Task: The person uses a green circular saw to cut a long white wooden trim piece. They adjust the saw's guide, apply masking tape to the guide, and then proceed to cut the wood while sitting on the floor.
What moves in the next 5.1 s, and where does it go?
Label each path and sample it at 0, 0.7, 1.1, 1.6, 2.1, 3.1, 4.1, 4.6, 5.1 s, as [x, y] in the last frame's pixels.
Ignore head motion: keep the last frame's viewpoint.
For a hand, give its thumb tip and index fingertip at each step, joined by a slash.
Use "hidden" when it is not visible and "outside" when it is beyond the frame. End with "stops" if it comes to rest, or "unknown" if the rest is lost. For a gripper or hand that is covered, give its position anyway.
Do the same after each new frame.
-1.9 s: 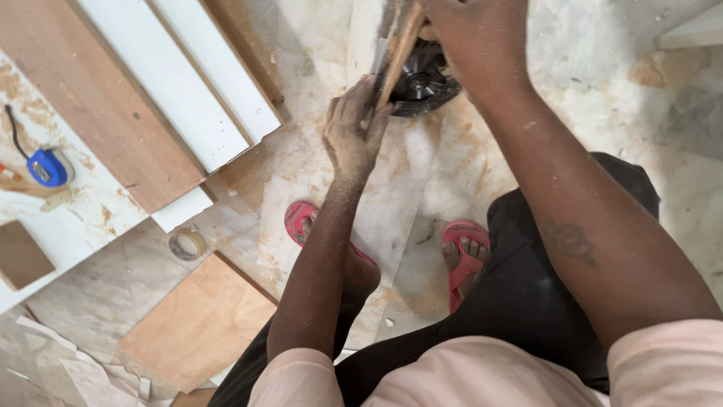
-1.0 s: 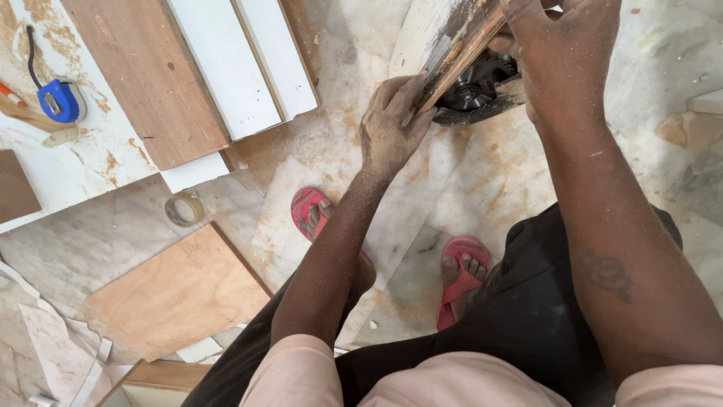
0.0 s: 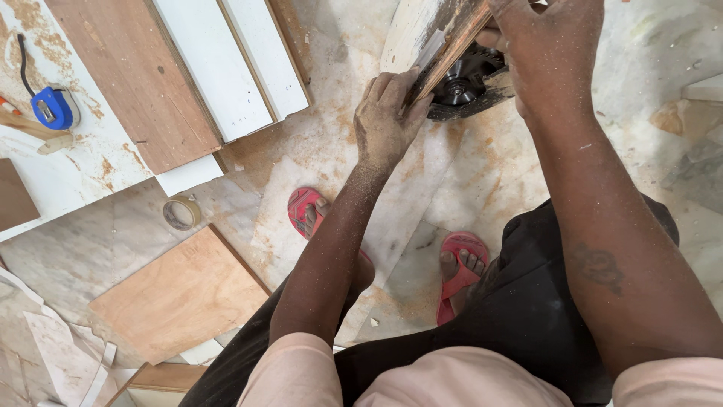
right hand: outside outside outside outside/[494, 25] outside/[503, 35] [496, 15]/[497, 10] [501, 4]/[509, 17] [505, 5]/[502, 20] [527, 6]/[515, 36]

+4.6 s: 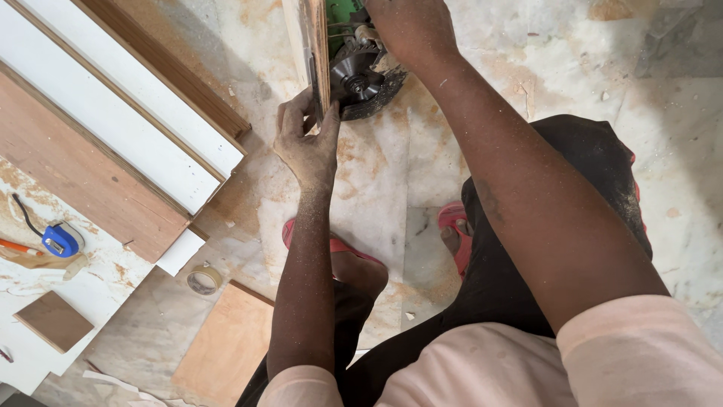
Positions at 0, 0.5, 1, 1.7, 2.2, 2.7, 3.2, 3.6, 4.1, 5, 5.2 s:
green circular saw with wooden base plate: [348, 54] [349, 49] [346, 53] [342, 51] [343, 52] [359, 53] [328, 46] [320, 46] [348, 52] [278, 62] [283, 79]
short silver metal strip: [313, 79] [317, 78] [317, 78] [322, 74] [319, 96] [306, 140] stops
left hand: [335, 106]/[314, 88] [334, 106]/[312, 89] [329, 107]/[307, 89] [330, 109]/[308, 94] [332, 118]/[308, 116] outside outside outside outside [91, 12]/[130, 20] [100, 23]/[137, 26]
right hand: outside outside/[399, 7] outside/[394, 17] outside/[403, 31] outside/[400, 28] outside/[393, 22] outside/[395, 25] outside/[382, 7] [395, 84]/[385, 75] [345, 36]/[343, 7] [323, 43]/[317, 23]

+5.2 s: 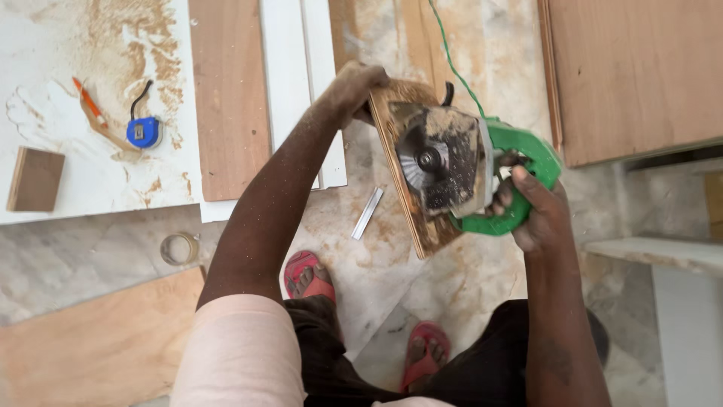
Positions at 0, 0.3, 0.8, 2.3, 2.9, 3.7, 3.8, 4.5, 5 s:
green circular saw with wooden base plate: [458, 167] [440, 164] [373, 175] [329, 208] [378, 203] [433, 160] [435, 159] [447, 173] [436, 171]
left hand: [383, 77]/[387, 89] [352, 73]/[358, 85] [256, 181]/[246, 136] [256, 188]/[245, 132] [257, 182]/[205, 131] [231, 172]/[209, 171] [232, 168]/[208, 171] [234, 185]/[201, 165] [231, 179]/[199, 164]
right hand: [519, 170]/[510, 161] [471, 189]/[481, 167] [381, 179]/[390, 163] [337, 203]/[346, 190] [387, 204]/[394, 191] [478, 190]/[471, 191] [480, 194]/[474, 195] [460, 232]/[451, 219] [295, 205]/[298, 193]

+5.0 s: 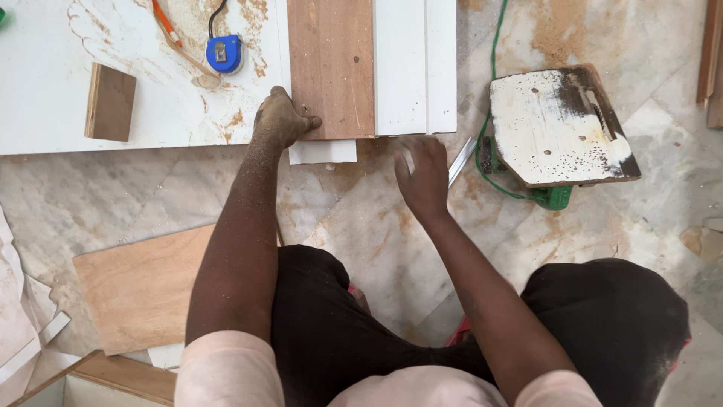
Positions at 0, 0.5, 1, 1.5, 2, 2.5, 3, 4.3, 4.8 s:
long brown plywood plank: [332, 66] [332, 79] [334, 81] [339, 86] [341, 90] [343, 92] [347, 92] stops
left hand: [321, 123]/[284, 102] [320, 127]/[290, 110] [322, 126]/[292, 108] [328, 129]/[295, 106] [338, 138]/[298, 107] [339, 139]/[298, 106] [344, 139]/[301, 107] [345, 136]/[308, 103] [346, 133]/[306, 104]
right hand: [398, 157]/[403, 142] [379, 143]/[387, 128] [376, 135]/[387, 128] [378, 139]/[392, 122] [381, 138]/[393, 120] [384, 137]/[394, 120] [388, 135]/[395, 119] [395, 137]/[394, 119] [413, 133]/[395, 119]

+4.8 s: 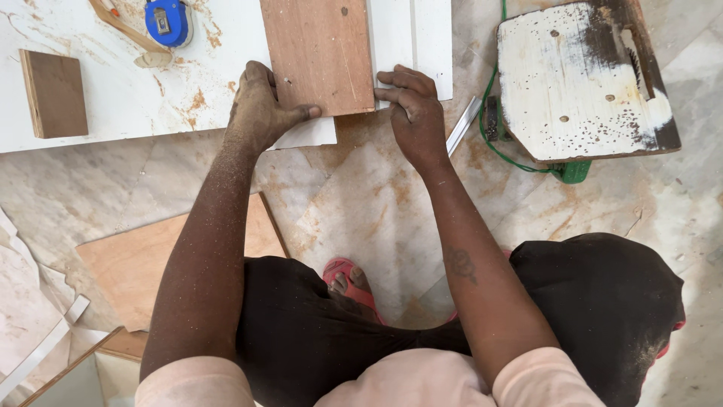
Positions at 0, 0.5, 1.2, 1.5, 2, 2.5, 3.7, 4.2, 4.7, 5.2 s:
long brown plywood plank: [319, 55] [318, 60] [316, 56] [314, 55] [313, 56] [315, 55] [313, 42] [307, 24] stops
left hand: [320, 113]/[272, 81] [321, 118]/[272, 82] [320, 119]/[274, 84] [320, 120]/[273, 84] [319, 121]/[272, 85] [319, 122]/[271, 85] [319, 123]/[310, 11] [353, 108]/outside [348, 117]/outside [347, 111]/outside
right hand: [399, 108]/[375, 95] [406, 113]/[375, 102] [373, 115]/[372, 98] [374, 116]/[369, 97] [389, 112]/[375, 103] [384, 114]/[371, 107] [361, 112]/[374, 72] [364, 109]/[381, 61] [584, 197]/[543, 177] [588, 154]/[580, 141]

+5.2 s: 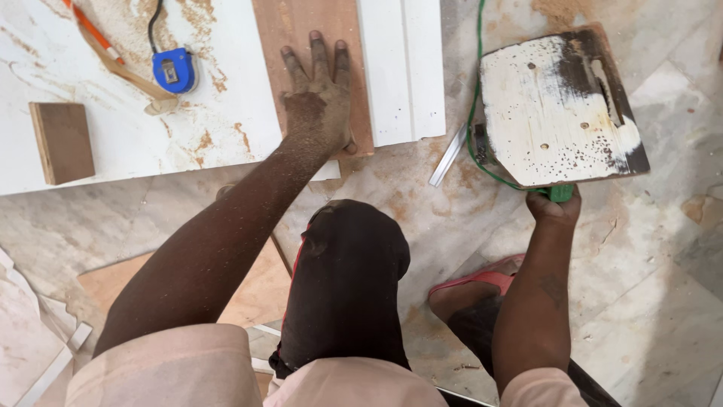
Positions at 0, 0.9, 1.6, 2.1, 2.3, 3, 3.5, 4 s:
green circular saw with wooden base plate: [559, 111] [391, 194] [340, 186] [338, 181] [338, 182] [346, 186] [404, 193] [528, 184]
left hand: [351, 151]/[337, 39] [345, 100]/[329, 23] [355, 112]/[342, 31] [357, 112]/[351, 30] [360, 109]/[347, 27] [346, 114]/[337, 32] [347, 127]/[330, 34] [354, 153]/[331, 33]
right hand: [569, 171]/[561, 159] [459, 232]/[480, 197] [423, 224]/[430, 210] [422, 214]/[429, 196] [420, 212]/[428, 195] [420, 209]/[429, 200] [493, 189]/[492, 176] [588, 178]/[586, 164]

